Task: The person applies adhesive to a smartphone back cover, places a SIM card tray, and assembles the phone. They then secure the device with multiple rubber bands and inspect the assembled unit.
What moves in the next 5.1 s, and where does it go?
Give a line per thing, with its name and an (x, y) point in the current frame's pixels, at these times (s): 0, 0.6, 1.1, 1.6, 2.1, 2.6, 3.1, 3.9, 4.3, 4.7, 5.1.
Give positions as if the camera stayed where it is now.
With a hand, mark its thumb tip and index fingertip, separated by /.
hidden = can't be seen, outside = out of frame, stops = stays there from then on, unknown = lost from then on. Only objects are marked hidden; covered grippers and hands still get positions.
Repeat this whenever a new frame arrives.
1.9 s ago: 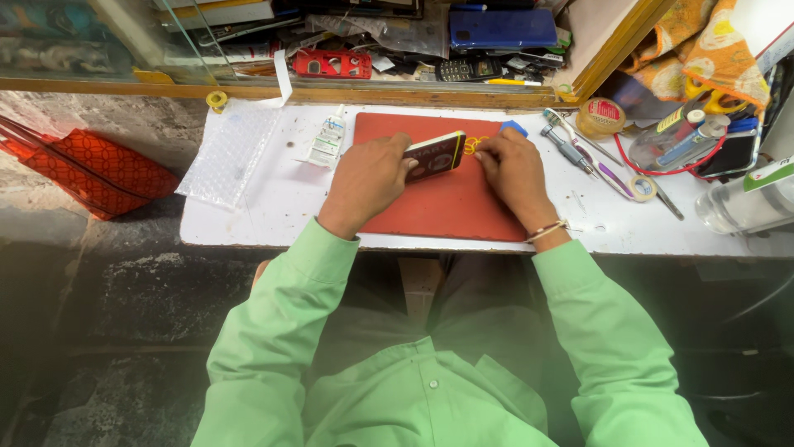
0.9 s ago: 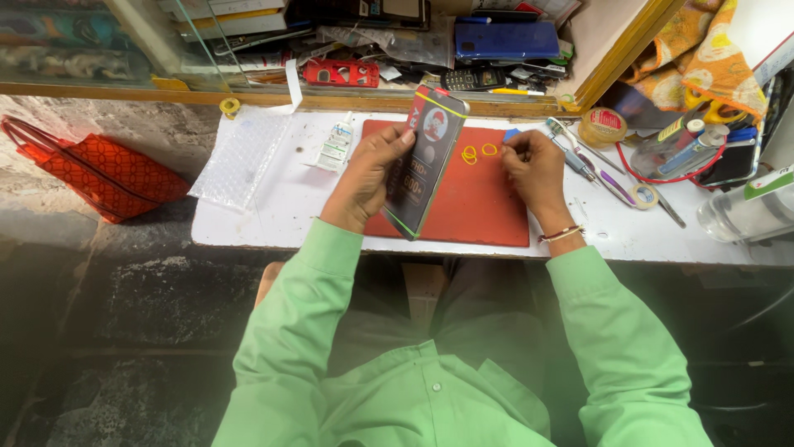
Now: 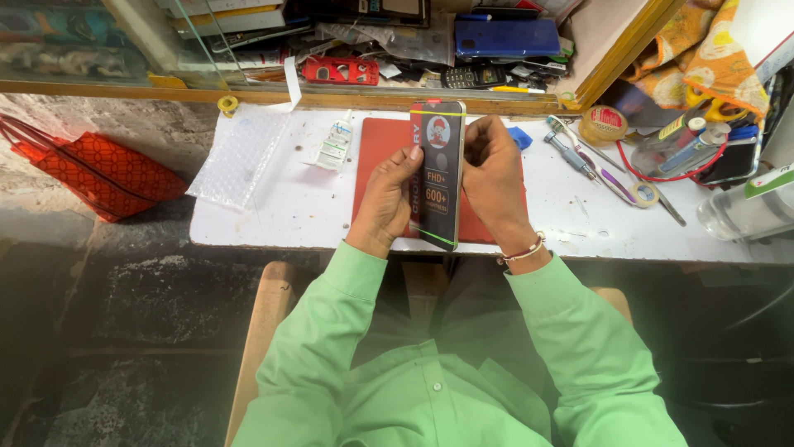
smartphone with printed screen film: (437, 174) (431, 196) (426, 176) (474, 185) (462, 184) (441, 164) (445, 168) (452, 172) (405, 140) (443, 172) (455, 197)
yellow rubber band: hidden hidden (458, 198) (560, 224) (491, 179) (441, 145) (445, 153) (418, 165) (406, 171) (433, 200) (438, 222)
left hand: (416, 148)/(430, 152) (421, 167)/(437, 167) (410, 153)/(421, 155) (430, 185)/(443, 156) (428, 184)/(445, 153) (420, 148)/(431, 135) (419, 148)/(424, 145) (445, 177)/(445, 136) (393, 138)/(397, 128) (423, 158)/(427, 137) (438, 176)/(447, 179)
right hand: (444, 148)/(468, 145) (454, 176)/(442, 162) (538, 220)/(533, 208) (542, 244)/(559, 171) (461, 191)/(493, 155) (440, 173)/(464, 150) (448, 173)/(479, 159) (483, 178)/(480, 168) (489, 155)/(488, 146) (476, 146)/(474, 144) (467, 156)/(458, 148)

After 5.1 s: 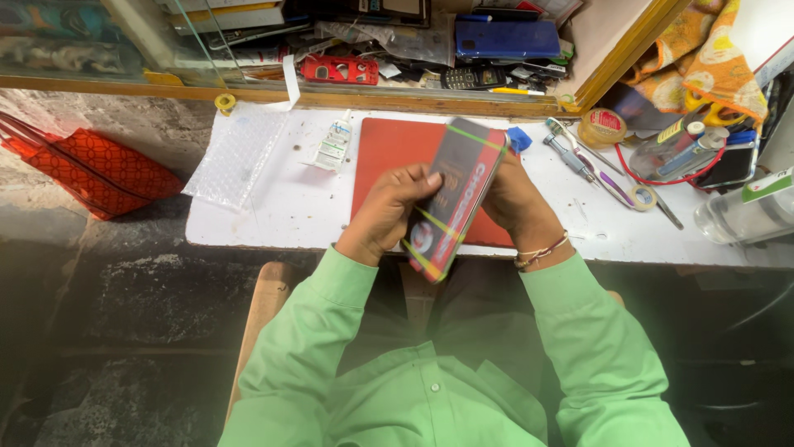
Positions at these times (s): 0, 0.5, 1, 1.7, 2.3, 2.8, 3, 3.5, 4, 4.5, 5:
smartphone with printed screen film: (454, 199) (442, 214) (466, 168) (456, 136) (447, 144) (446, 145) (446, 142) (446, 147) stops
yellow rubber band: (437, 223) (415, 232) hidden hidden (438, 172) (437, 172) (437, 169) (441, 175) stops
yellow rubber band: (480, 151) (477, 170) (551, 200) (447, 134) (443, 144) (441, 149) (441, 150) (448, 157) (438, 156) stops
left hand: (437, 177)/(446, 180) (433, 195)/(439, 179) (429, 175)/(428, 145) (436, 139)/(426, 118) (411, 138)/(427, 136) (411, 140)/(424, 134) (411, 141)/(425, 141) (430, 141)/(429, 130) (417, 114)/(427, 89) (420, 108)/(428, 90) (427, 138)/(430, 127)
right hand: (466, 158)/(458, 149) (514, 134)/(502, 154) (542, 228)/(548, 160) (483, 128)/(483, 109) (473, 146)/(462, 153) (470, 155)/(459, 156) (470, 156)/(459, 154) (497, 148)/(489, 143) (473, 116)/(470, 86) (477, 113)/(474, 92) (478, 145)/(477, 141)

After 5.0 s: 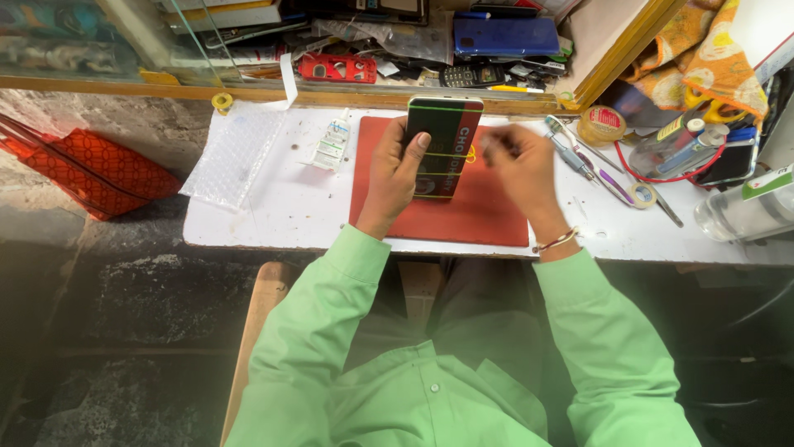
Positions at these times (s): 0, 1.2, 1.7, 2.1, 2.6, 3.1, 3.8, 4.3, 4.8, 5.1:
smartphone with printed screen film: (439, 147) (440, 183) (434, 186) (451, 191) (448, 220) (428, 183) (452, 189) (443, 153) (440, 154) (458, 136)
yellow rubber band: (435, 175) (433, 209) (428, 211) (443, 217) (428, 249) (411, 213) (426, 195) (436, 183) (433, 183) (431, 161)
yellow rubber band: (440, 155) (438, 183) (434, 183) (451, 191) (444, 228) (425, 191) (435, 173) (442, 161) (437, 162) (454, 141)
yellow rubber band: hidden hidden hidden (491, 134) (486, 165) (478, 208) (467, 192) (445, 136) (442, 139) (472, 118)
left hand: (425, 136)/(429, 125) (423, 148)/(428, 124) (418, 152)/(423, 128) (437, 157)/(445, 148) (441, 186)/(451, 183) (412, 148)/(422, 139) (457, 203)/(476, 169) (424, 137)/(421, 123) (406, 127)/(423, 124) (394, 139)/(393, 121)
right hand: (476, 143)/(476, 139) (478, 146)/(476, 152) (465, 154)/(469, 153) (462, 150)/(469, 134) (470, 153)/(467, 152) (546, 250)/(540, 253) (470, 204)/(476, 174) (475, 144)/(471, 139) (470, 151)/(466, 140) (489, 135)/(496, 118)

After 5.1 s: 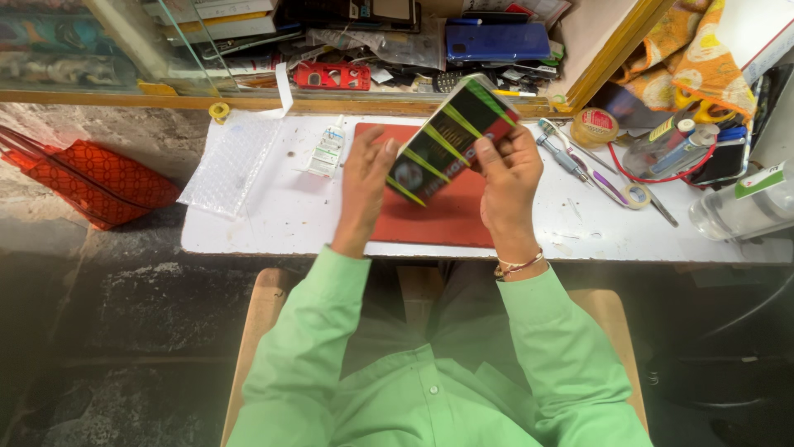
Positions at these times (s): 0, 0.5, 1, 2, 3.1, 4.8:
smartphone with printed screen film: (452, 140) (389, 130) (403, 155) (408, 162) (409, 160) (403, 173)
yellow rubber band: hidden (459, 154) (473, 134) (421, 123) (405, 153) (403, 170)
left hand: (389, 145)/(388, 127) (380, 103)/(382, 83) (413, 117)/(420, 77) (419, 118)/(419, 110) (392, 137)/(408, 120) (350, 165)/(348, 150)
right hand: (482, 138)/(489, 122) (459, 172)/(459, 157) (471, 131)/(473, 129) (428, 129)/(434, 128) (403, 174)/(417, 129) unknown

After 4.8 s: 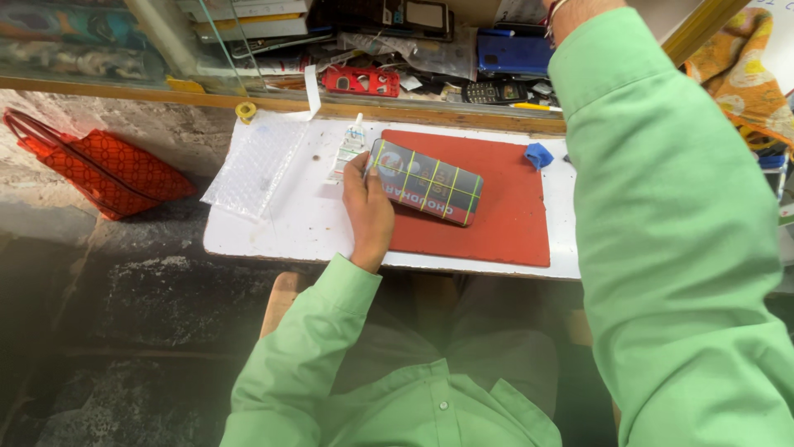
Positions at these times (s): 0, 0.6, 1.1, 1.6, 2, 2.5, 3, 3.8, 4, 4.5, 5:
smartphone with printed screen film: (424, 181) (428, 182) (425, 181) (443, 168) (463, 178) (448, 177) (409, 166) (435, 179) (463, 188) (481, 175) (442, 151)
yellow rubber band: (424, 179) (428, 180) (427, 178) (443, 168) (463, 188) (448, 185) (407, 170) hidden hidden hidden hidden
yellow rubber band: hidden hidden (569, 164) (570, 145) (496, 120) (476, 148) (422, 160) hidden hidden hidden hidden
orange-yellow rubber band: hidden hidden hidden (539, 191) (539, 191) (539, 191) (539, 191) (526, 190) (524, 186) (525, 143) hidden
left hand: (371, 170)/(369, 155) (376, 168)/(374, 153) (373, 169)/(373, 152) (416, 130)/(436, 106) (486, 137)/(483, 118) (448, 131)/(457, 115) (378, 119)/(383, 104) (426, 122)/(435, 115) (482, 151)/(485, 122) (506, 149)/(523, 113) (435, 107)/(445, 100)

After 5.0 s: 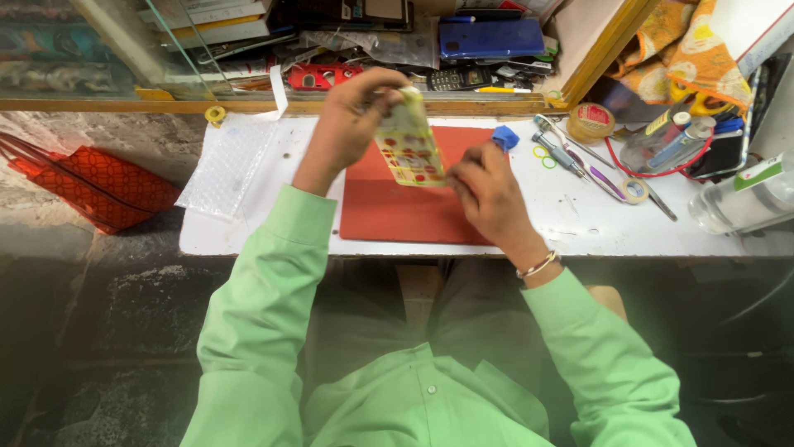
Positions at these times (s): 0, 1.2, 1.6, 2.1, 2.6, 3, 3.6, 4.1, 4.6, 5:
smartphone with printed screen film: (408, 140) (393, 166) (420, 162) (425, 143) (456, 119) (465, 122) (455, 131) (440, 139) (429, 135) (426, 130)
yellow rubber band: hidden hidden (422, 162) (441, 139) (458, 120) (467, 123) (457, 132) (444, 139) (432, 135) (428, 130)
yellow rubber band: hidden hidden (440, 157) (458, 138) (474, 121) (482, 125) (474, 132) (460, 137) (448, 136) (444, 130)
orange-yellow rubber band: hidden hidden (391, 170) (413, 142) (432, 119) (442, 121) (434, 131) (423, 141) hidden hidden
clear bubble wrap pouch: (231, 165) (231, 165) (251, 170) (274, 173) (273, 172) (273, 171) (267, 177) stops
left hand: (397, 98)/(406, 89) (316, 120)/(305, 109) (267, 191)/(214, 177) (293, 196)/(251, 190) (282, 196)/(248, 194) (279, 199)/(239, 192) (404, 109)/(432, 113) (404, 118)/(429, 134) (396, 114)/(420, 111) (387, 108)/(415, 104)
right hand: (452, 180)/(456, 172) (398, 199)/(398, 159) (475, 172)/(396, 162) (402, 180)/(444, 130) (496, 116)/(433, 106) (505, 118)/(439, 111) (493, 121)/(442, 116) (479, 119)/(439, 122) (471, 131)/(452, 121) (442, 193)/(431, 172)

